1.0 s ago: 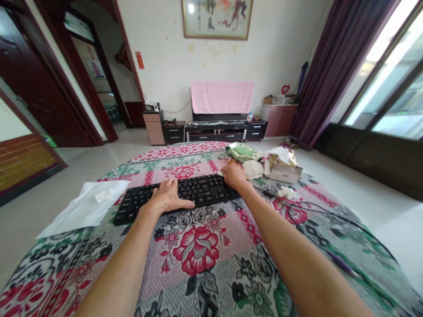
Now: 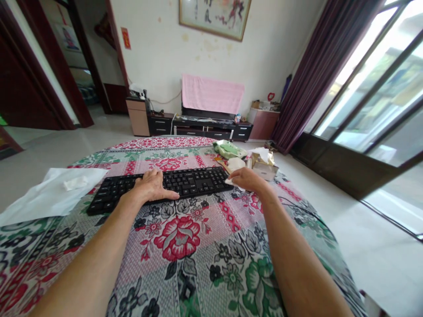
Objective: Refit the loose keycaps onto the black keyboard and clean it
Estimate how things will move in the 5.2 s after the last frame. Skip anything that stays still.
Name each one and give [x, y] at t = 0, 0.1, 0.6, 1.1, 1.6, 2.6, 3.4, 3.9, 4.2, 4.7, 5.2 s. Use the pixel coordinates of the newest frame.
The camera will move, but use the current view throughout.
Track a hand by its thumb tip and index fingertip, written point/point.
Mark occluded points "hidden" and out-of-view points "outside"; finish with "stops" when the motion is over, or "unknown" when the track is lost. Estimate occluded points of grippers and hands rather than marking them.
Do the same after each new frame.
crumpled white wipe: [230, 180] [219, 176] [211, 182] [199, 186] [201, 193] [201, 194] [246, 177] stops
small white tissue wad: [264, 187] [264, 187] [264, 187] [264, 187] [264, 187] [264, 187] [264, 187] [265, 184] [226, 174] [186, 173] [203, 170]
right hand: [233, 179]/[226, 180] [225, 176]/[218, 176] [215, 182]/[209, 183] [203, 186]/[199, 185] [207, 193]/[204, 196] [207, 193]/[200, 194] [264, 175]/[262, 178] [268, 188]/[263, 187] [228, 174]/[225, 173] [189, 172]/[189, 177] [206, 170]/[203, 172]

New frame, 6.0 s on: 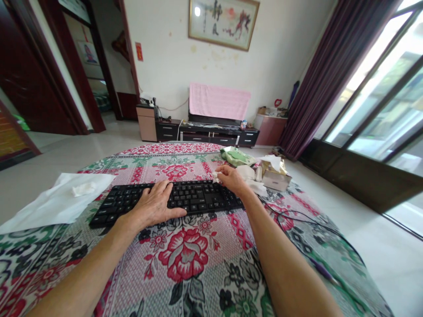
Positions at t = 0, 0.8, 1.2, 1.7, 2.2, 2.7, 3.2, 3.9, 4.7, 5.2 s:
small white tissue wad: [216, 176] [262, 188] [286, 195] stops
fresh white tissue sheet: [273, 161] [273, 161] [274, 161] [279, 148] [237, 146] [178, 179] [173, 178] [179, 178] [176, 177] [174, 193]
left hand: [183, 209]/[173, 185] [182, 208]/[172, 185] [181, 208]/[172, 185] [181, 208]/[172, 185] [182, 203]/[173, 177] [176, 172]/[180, 172] [163, 172]/[170, 164] [178, 185]/[181, 177] [161, 169]/[162, 167] [161, 171]/[146, 159]
right hand: [218, 175]/[215, 173] [255, 175]/[250, 172] [273, 163]/[283, 160] [291, 147]/[285, 149] [253, 143]/[249, 141] [187, 177]/[185, 172] [181, 180]/[174, 181] [183, 173]/[176, 177] [195, 171]/[197, 163] [188, 187]/[185, 165]

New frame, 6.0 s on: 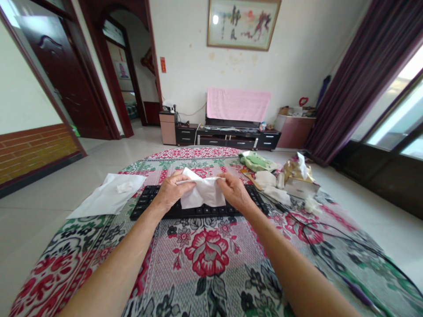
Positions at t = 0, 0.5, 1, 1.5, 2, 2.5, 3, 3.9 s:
fresh white tissue sheet: [202, 190] [205, 206] [204, 195] [200, 187] [206, 190] [218, 181] [212, 185] [220, 185]
left hand: [195, 184]/[194, 181] [203, 192]/[205, 176] [201, 189]/[203, 176] [195, 184]/[193, 173] [200, 184]/[199, 185] [193, 188]/[194, 183] [190, 193]/[191, 193] [195, 194]/[193, 185]
right hand: [218, 180]/[213, 181] [213, 180]/[209, 181] [217, 175]/[206, 180] [207, 191]/[217, 164] [211, 183]/[210, 183] [221, 182]/[212, 177] [209, 192]/[206, 194] [221, 195]/[212, 193]

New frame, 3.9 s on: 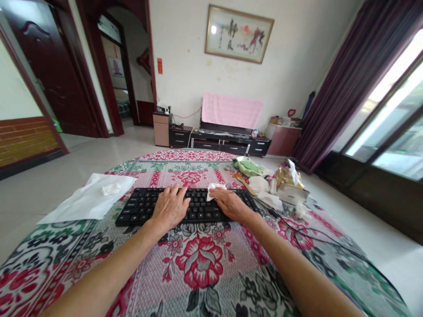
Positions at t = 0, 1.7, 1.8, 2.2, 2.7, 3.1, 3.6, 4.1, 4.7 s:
fresh white tissue sheet: [215, 189] hidden [239, 189] [244, 187] [237, 192] [249, 189] [246, 192] [260, 196] [256, 206]

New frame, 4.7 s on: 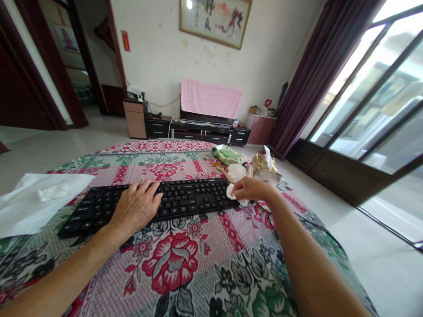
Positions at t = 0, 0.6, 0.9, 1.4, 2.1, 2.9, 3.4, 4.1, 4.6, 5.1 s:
fresh white tissue sheet: [233, 193] [227, 192] [217, 179] [218, 184] [209, 192] [185, 188] [199, 180] [211, 194] [199, 187] [210, 192]
left hand: [161, 194]/[160, 184] [161, 195]/[161, 184] [161, 193]/[159, 178] [162, 194]/[161, 183] [159, 192]/[161, 180] [178, 185]/[182, 183] [195, 181]/[201, 175] [204, 191]/[214, 192] [194, 186]/[201, 187] [204, 190]/[213, 192]
right hand: [238, 197]/[234, 199] [232, 196]/[228, 198] [223, 184]/[217, 185] [221, 189]/[217, 191] [216, 199]/[209, 199] [214, 188]/[209, 184] [225, 189]/[219, 187] [228, 192]/[220, 188] stops

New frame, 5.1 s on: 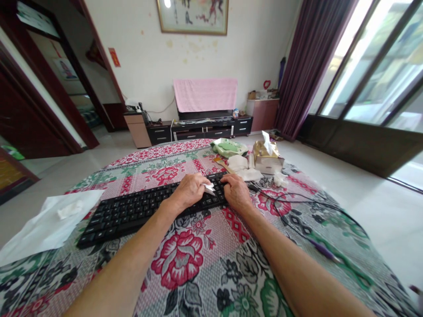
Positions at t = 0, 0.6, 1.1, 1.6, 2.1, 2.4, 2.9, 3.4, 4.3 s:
fresh white tissue sheet: [209, 188] [203, 199] [214, 200] [201, 204] [188, 182] [192, 181] [177, 183] [189, 190] [193, 197]
left hand: [203, 187]/[212, 188] [195, 194]/[206, 199] [207, 195]/[218, 198] [194, 199]/[202, 202] [182, 180]/[189, 180] [183, 180]/[190, 180] [172, 181]/[179, 181] [182, 190]/[189, 190] [187, 198]/[194, 199]
right hand: [228, 185]/[220, 183] [228, 185]/[220, 182] [228, 185]/[219, 182] [228, 185]/[220, 182] [228, 184]/[220, 182] [228, 184]/[220, 182] [219, 184]/[214, 181] [201, 193]/[197, 190] [204, 193]/[198, 190]

